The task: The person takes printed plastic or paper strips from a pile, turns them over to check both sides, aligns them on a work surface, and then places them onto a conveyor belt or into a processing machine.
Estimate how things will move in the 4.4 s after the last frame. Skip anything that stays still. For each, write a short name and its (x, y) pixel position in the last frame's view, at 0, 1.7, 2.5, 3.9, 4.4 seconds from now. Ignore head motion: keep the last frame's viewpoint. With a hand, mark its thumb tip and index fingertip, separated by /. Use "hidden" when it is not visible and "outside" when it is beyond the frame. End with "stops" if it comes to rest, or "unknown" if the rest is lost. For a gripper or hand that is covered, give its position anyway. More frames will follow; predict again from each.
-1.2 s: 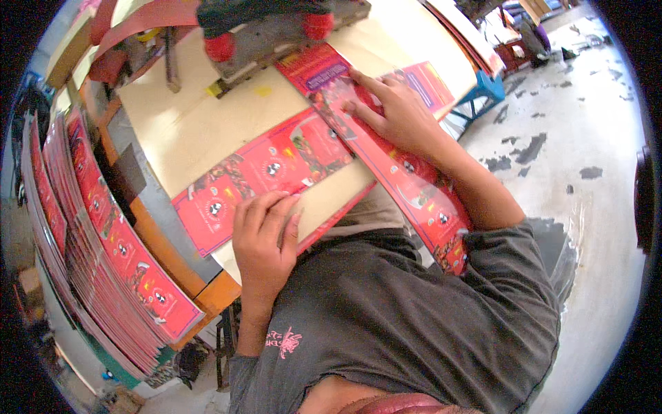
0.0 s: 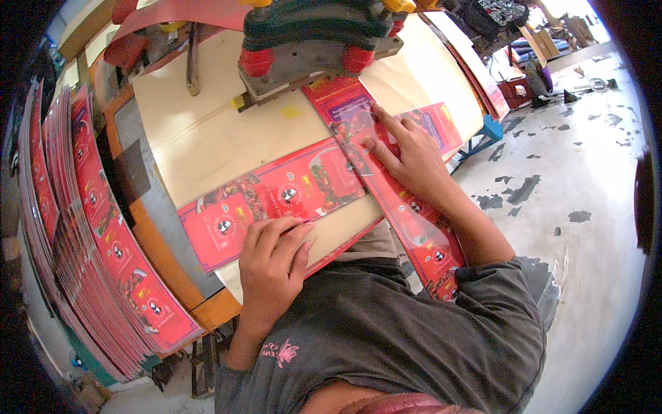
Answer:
red printed strip in clear plastic sleeve: (391, 186) (390, 187) (391, 186) (404, 212) (403, 218)
left hand: (308, 244)/(308, 226) (309, 244)/(310, 225) (307, 244)/(309, 224) (275, 242)/(268, 244) (288, 250)/(277, 247)
right hand: (372, 142)/(381, 105) (372, 142)/(381, 105) (372, 142)/(381, 105) (394, 207)/(372, 177) (397, 216)/(372, 189)

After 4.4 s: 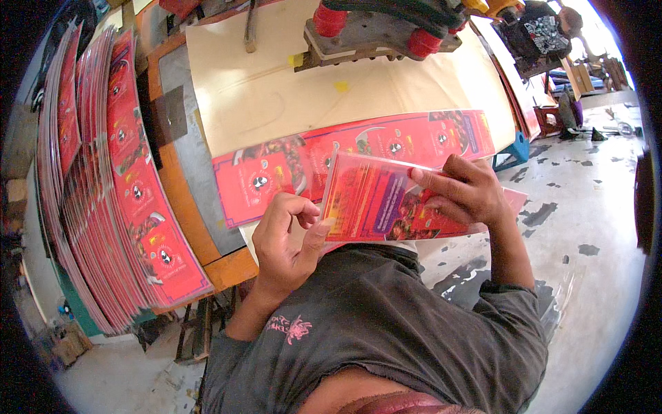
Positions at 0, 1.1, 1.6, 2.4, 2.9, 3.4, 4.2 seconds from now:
red printed strip in clear plastic sleeve: (440, 204) (436, 233) (455, 241) (562, 174) (462, 179) (394, 137) (379, 146)
left hand: (324, 215)/(312, 212) (333, 274)/(326, 268) (353, 315)/(360, 304) (290, 277)/(270, 270) (308, 262)/(293, 258) (303, 263)/(288, 260) (401, 314)/(402, 304)
right hand: (430, 204)/(415, 172) (429, 246)/(411, 223) (445, 256)/(435, 196) (586, 160)/(569, 148) (542, 154)/(534, 143) (489, 147)/(481, 153) (397, 232)/(387, 244)

